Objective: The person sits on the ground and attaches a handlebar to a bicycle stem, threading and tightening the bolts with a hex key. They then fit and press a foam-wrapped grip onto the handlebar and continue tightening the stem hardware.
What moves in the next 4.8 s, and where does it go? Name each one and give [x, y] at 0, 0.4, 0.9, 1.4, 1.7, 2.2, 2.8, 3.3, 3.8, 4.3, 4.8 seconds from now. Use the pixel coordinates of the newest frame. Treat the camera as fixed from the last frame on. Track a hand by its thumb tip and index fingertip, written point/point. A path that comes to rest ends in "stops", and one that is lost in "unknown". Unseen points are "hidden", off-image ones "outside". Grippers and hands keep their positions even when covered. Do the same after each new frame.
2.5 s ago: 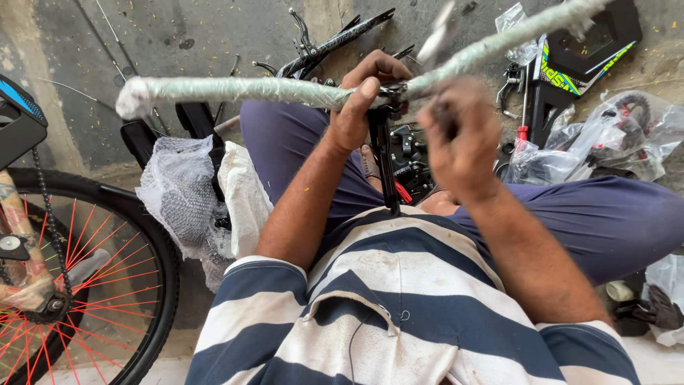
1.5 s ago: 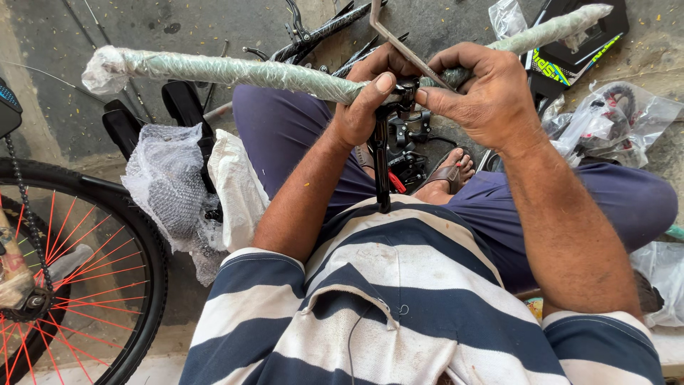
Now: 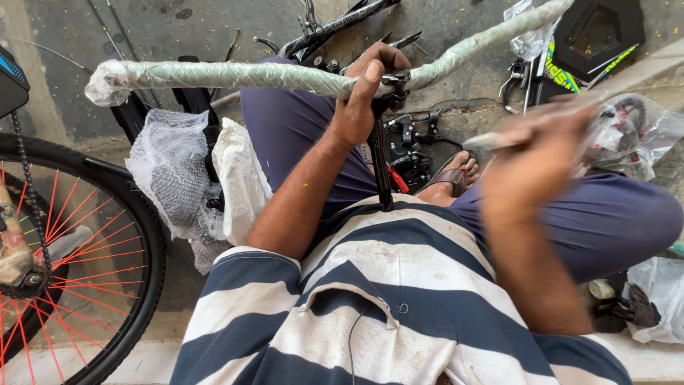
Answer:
plastic-wrapped handlebar with black stem: [391, 83] [401, 83] [402, 81] [427, 84] [416, 97] [411, 96] [409, 95] [412, 56] [416, 51] [400, 36] [405, 37]
silver offset ring wrench: [566, 112] [463, 149] [458, 144] [474, 57] [465, 59] [459, 63] [459, 63] [485, 94] [509, 62] [422, 74] [499, 36]
left hand: [376, 67]/[402, 72] [386, 63]/[408, 68] [391, 58]/[408, 70] [433, 99]/[437, 74] [412, 108]/[409, 85] [401, 111]/[406, 82] [399, 110]/[405, 83] [419, 74]/[409, 28] [409, 66]/[404, 27] [403, 50]/[386, 16] [407, 53]/[391, 24]
right hand: [569, 111]/[540, 114] [533, 97]/[505, 103] [492, 116]/[469, 125] [448, 95]/[463, 85] [439, 97]/[464, 91] [430, 103]/[455, 95] [430, 100]/[457, 91] [481, 107]/[476, 103] [470, 69]/[489, 74] [415, 69]/[412, 70] [439, 62]/[467, 52]

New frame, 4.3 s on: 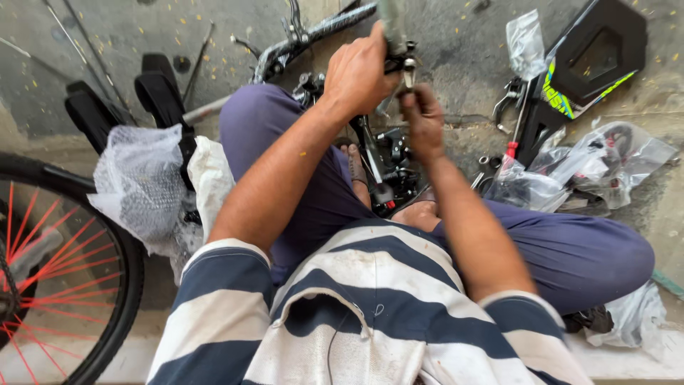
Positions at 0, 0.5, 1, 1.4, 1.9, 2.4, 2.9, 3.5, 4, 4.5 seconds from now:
plastic-wrapped handlebar with black stem: [393, 59] [399, 61] [382, 57] [395, 66] [396, 57] [403, 74] [372, 77] [405, 78] [407, 84] [384, 81]
silver offset ring wrench: [415, 98] [499, 77] [454, 105] [501, 52] [439, 109] [506, 90] [429, 125] [477, 130] [507, 110] [387, 125]
left hand: [396, 74]/[379, 37] [400, 78]/[384, 45] [388, 72]/[363, 32] [399, 82]/[380, 49] [399, 71]/[377, 43] [402, 90]/[390, 60] [374, 95]/[369, 70] [392, 92]/[391, 69] [390, 95]/[394, 77] [376, 100]/[366, 78]
right hand: [408, 94]/[404, 93] [433, 95]/[463, 88] [414, 99]/[439, 100] [431, 92]/[469, 83] [416, 103]/[422, 109] [424, 113]/[460, 100] [403, 124]/[422, 130] [424, 125]/[440, 124] [495, 124]/[510, 126] [368, 118]/[368, 122]

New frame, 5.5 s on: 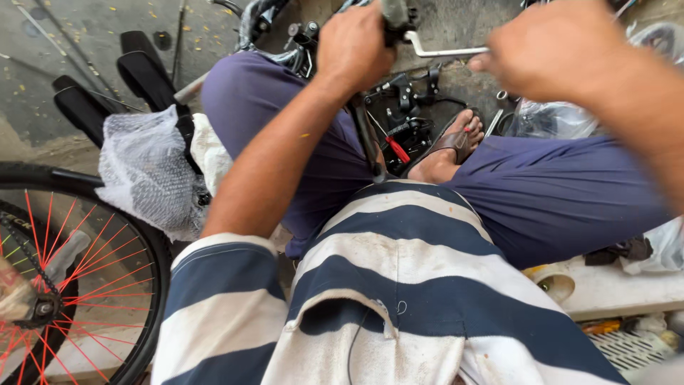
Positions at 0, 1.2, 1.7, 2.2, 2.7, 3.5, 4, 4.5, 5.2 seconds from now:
plastic-wrapped handlebar with black stem: [394, 24] [411, 9] [390, 36] [390, 24] [405, 21] [375, 33] [367, 43] [337, 22] outside
silver offset ring wrench: [513, 45] [528, 9] [510, 50] [443, 70] [516, 45] [457, 59] [462, 95] [447, 195] [436, 271]
left hand: [390, 43]/[382, 19] [404, 29]/[402, 1] [389, 58]/[385, 32] [393, 40]/[381, 15] [403, 41]/[398, 14] [385, 45]/[366, 24] [381, 43]/[370, 35] [347, 9]/outside outside
right hand: [457, 66]/[493, 58] [449, 47]/[461, 44] [478, 72]/[524, 67] [414, 68]/[438, 65] [439, 66]/[456, 63] [414, 76]/[440, 72] [435, 97]/[444, 98] [507, 269]/[505, 266] [410, 273]/[421, 270]

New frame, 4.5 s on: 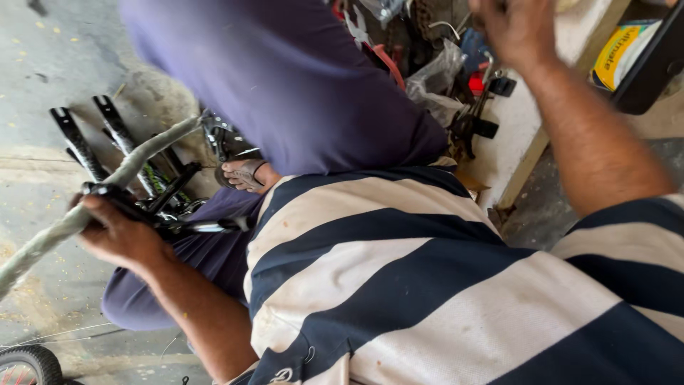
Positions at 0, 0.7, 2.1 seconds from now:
plastic-wrapped handlebar with black stem: [105, 198] [63, 193] [72, 168]
silver offset ring wrench: [350, 82] [479, 92] [483, 81]
left hand: [83, 200]/[88, 192] [40, 201]/[44, 197] [54, 177]/[69, 169]
right hand: [494, 19]/[489, 19] [462, 128]/[467, 112] [481, 106]/[484, 100]

